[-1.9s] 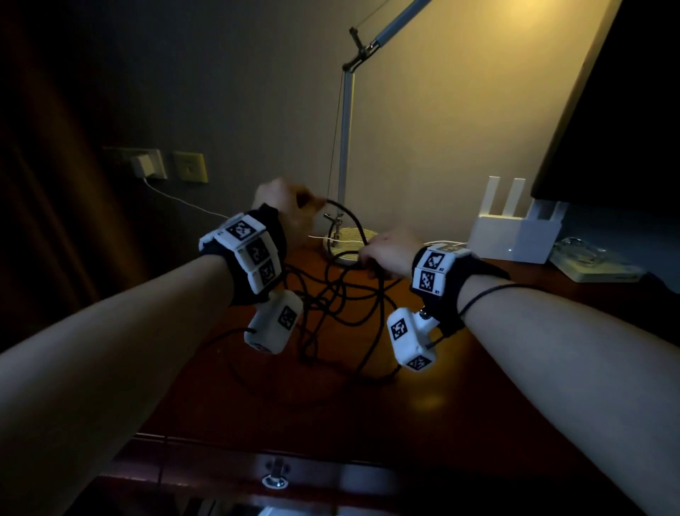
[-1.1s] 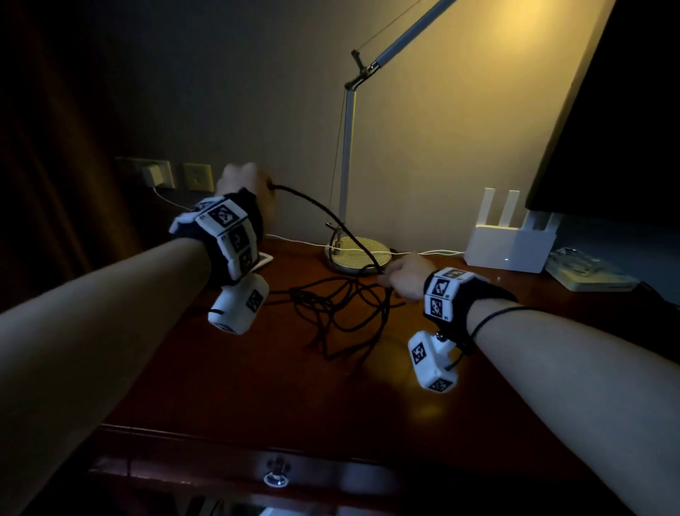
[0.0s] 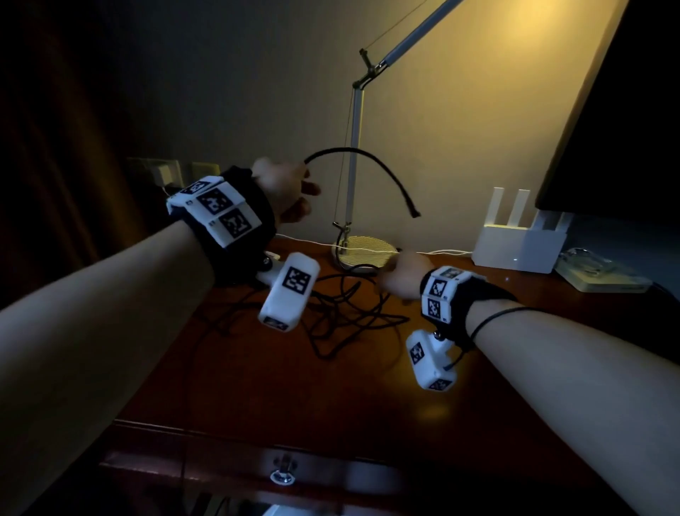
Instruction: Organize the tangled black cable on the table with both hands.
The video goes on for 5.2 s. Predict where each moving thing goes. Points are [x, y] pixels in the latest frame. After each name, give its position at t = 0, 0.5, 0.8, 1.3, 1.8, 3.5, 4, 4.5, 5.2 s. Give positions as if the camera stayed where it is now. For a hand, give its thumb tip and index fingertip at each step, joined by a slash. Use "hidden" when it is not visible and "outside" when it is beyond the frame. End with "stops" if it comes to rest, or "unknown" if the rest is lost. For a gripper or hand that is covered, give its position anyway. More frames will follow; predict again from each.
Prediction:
black cable: [342, 298] [360, 293] [358, 303] [355, 304] [339, 292] [346, 313] [342, 311] [340, 310] [322, 291]
left hand: [300, 166]/[308, 179] [344, 174]/[381, 185] [281, 160]/[303, 176] [377, 261]/[378, 266] [300, 189]/[312, 196] [256, 183]/[264, 184] [323, 223]/[328, 216] [268, 203]/[261, 202] [322, 238]/[320, 211]
right hand: [377, 282]/[384, 287] [338, 240]/[330, 255] [393, 239]/[384, 260] [360, 194]/[347, 219] [361, 212]/[358, 238] [366, 241]/[366, 262] [326, 219]/[327, 236] [358, 258]/[366, 283] [333, 225]/[335, 247]

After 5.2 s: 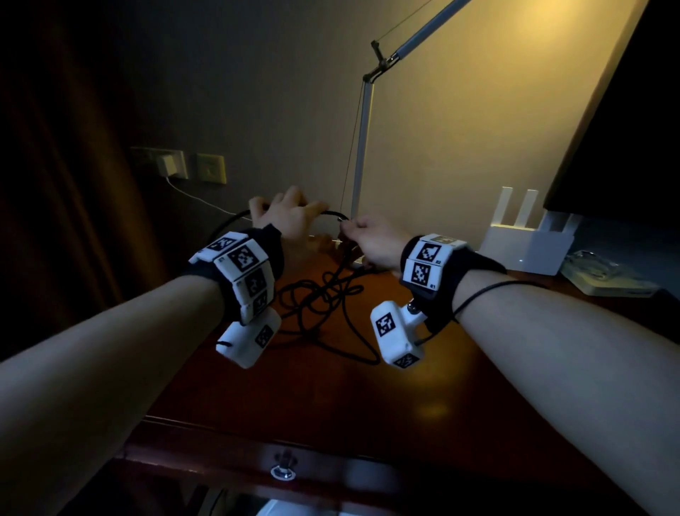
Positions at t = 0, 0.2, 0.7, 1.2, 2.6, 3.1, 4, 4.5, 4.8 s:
black cable: [327, 287] [329, 292] [325, 285] [332, 276] [324, 284] [338, 272] [339, 268] [332, 263] [330, 258]
left hand: [329, 233]/[328, 205] [312, 208]/[313, 216] [264, 186]/[266, 191] [238, 175]/[238, 181] [322, 181]/[326, 186] [310, 315]/[300, 315] [314, 287]/[324, 253] [319, 245]/[313, 213] [302, 240]/[301, 217]
right hand: [340, 220]/[342, 243] [322, 255]/[326, 255] [342, 269]/[336, 263] [355, 263]/[358, 276] [334, 269]/[335, 278] [368, 264]/[357, 261] [353, 261]/[361, 254] [354, 269]/[359, 268] [357, 264]/[375, 263]

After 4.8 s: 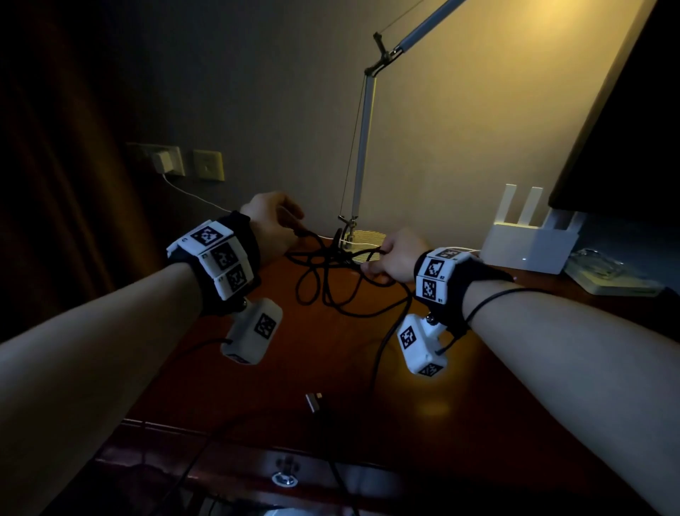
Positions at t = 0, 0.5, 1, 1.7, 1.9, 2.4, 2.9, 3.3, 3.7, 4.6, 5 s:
black cable: [331, 259] [324, 288] [332, 287] [330, 294] [330, 295] [313, 300] [304, 311] [316, 313] [316, 306] [334, 300] [340, 300]
left hand: [303, 241]/[302, 217] [324, 225]/[326, 224] [327, 242]/[332, 220] [344, 209]/[324, 232] [346, 206]/[331, 228] [322, 250]/[322, 254] [324, 258]/[316, 270] [338, 246]/[332, 257] [311, 270]/[306, 280] [317, 264]/[313, 271] [332, 272]/[326, 261]
right hand: [359, 264]/[378, 263] [352, 253]/[362, 218] [340, 229]/[338, 248] [363, 248]/[377, 223] [347, 220]/[332, 205] [409, 230]/[411, 217] [396, 193]/[389, 199] [345, 232]/[333, 233] [432, 193]/[429, 195] [370, 235]/[372, 184] [335, 234]/[334, 240]

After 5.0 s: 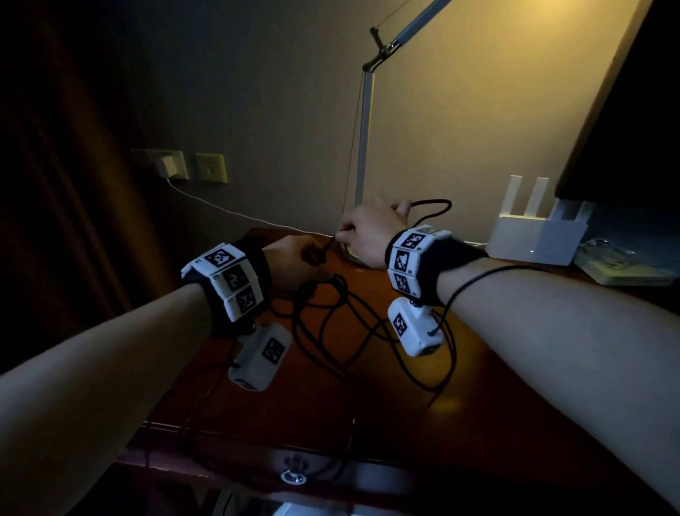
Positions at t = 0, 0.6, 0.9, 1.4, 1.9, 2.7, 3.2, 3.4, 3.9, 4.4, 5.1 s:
black cable: [343, 298] [359, 273] [361, 273] [348, 287] [327, 311] [327, 317] [323, 307] [326, 307] [336, 307] [340, 298] [339, 290]
left hand: [334, 270]/[329, 259] [327, 261]/[326, 267] [293, 276]/[294, 265] [305, 274]/[299, 266] [289, 287]/[277, 275] [327, 243]/[322, 245] [305, 182]/[306, 183] [311, 224]/[307, 203] [336, 292]/[335, 287] [323, 215]/[317, 225] [321, 236]/[333, 244]
right hand: [337, 231]/[336, 238] [368, 211]/[385, 224] [379, 208]/[397, 225] [394, 218]/[408, 220] [431, 204]/[433, 223] [379, 200]/[403, 174] [315, 262]/[327, 269] [338, 249]/[337, 255] [361, 217]/[362, 230] [355, 210]/[374, 197] [340, 233]/[339, 238]

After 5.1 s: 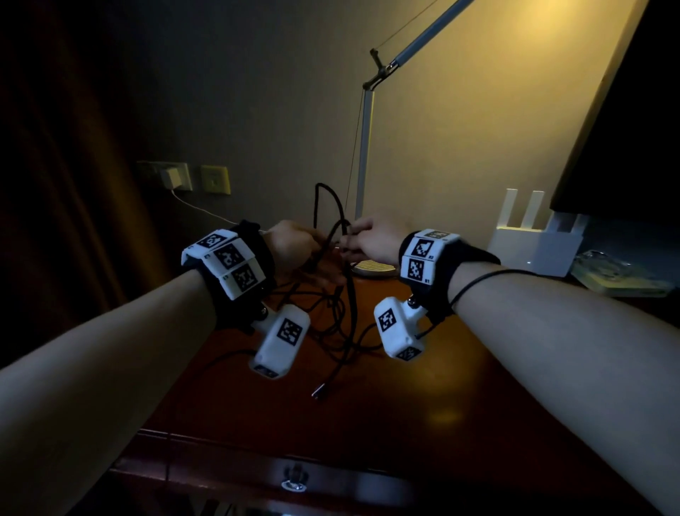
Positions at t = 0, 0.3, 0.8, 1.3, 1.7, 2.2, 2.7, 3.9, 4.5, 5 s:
black cable: [340, 300] [347, 295] [344, 299] [343, 299] [349, 299] [370, 302] [345, 294] [344, 297] [346, 298] [329, 296]
right hand: [341, 245]/[340, 249] [351, 224]/[347, 237] [381, 262]/[384, 259] [351, 238]/[357, 255] [363, 210]/[369, 254] [408, 261]/[401, 242] [500, 243]/[499, 255] [357, 241]/[360, 255] [354, 267]/[342, 248] [418, 254]/[419, 232]

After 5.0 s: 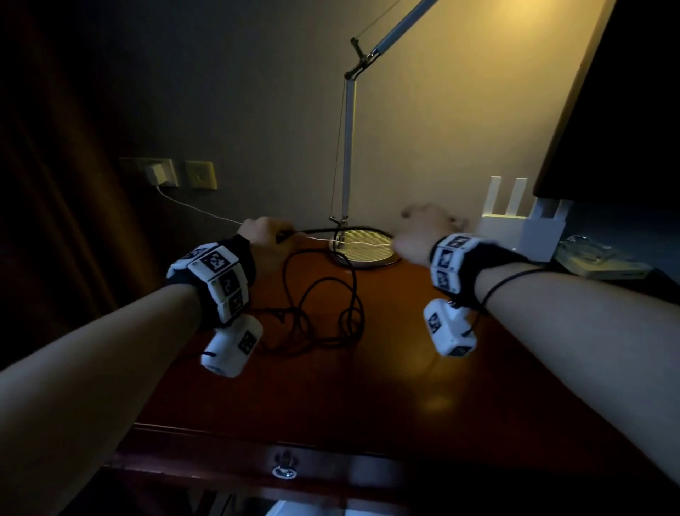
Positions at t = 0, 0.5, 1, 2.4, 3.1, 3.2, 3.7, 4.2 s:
black cable: [313, 285] [315, 293] [305, 341] [296, 263] [275, 279] [273, 281] [291, 290] [273, 294]
left hand: [304, 235]/[298, 243] [320, 236]/[311, 256] [310, 244]/[308, 253] [308, 263]/[305, 275] [292, 251]/[281, 269] [292, 252]/[283, 269] [313, 248]/[312, 255] [298, 253]/[296, 261]
right hand: [400, 241]/[402, 220] [393, 233]/[398, 237] [417, 219]/[418, 240] [429, 207]/[424, 227] [392, 201]/[398, 213] [403, 205]/[409, 212] [326, 231]/[326, 243] [397, 226]/[404, 185]

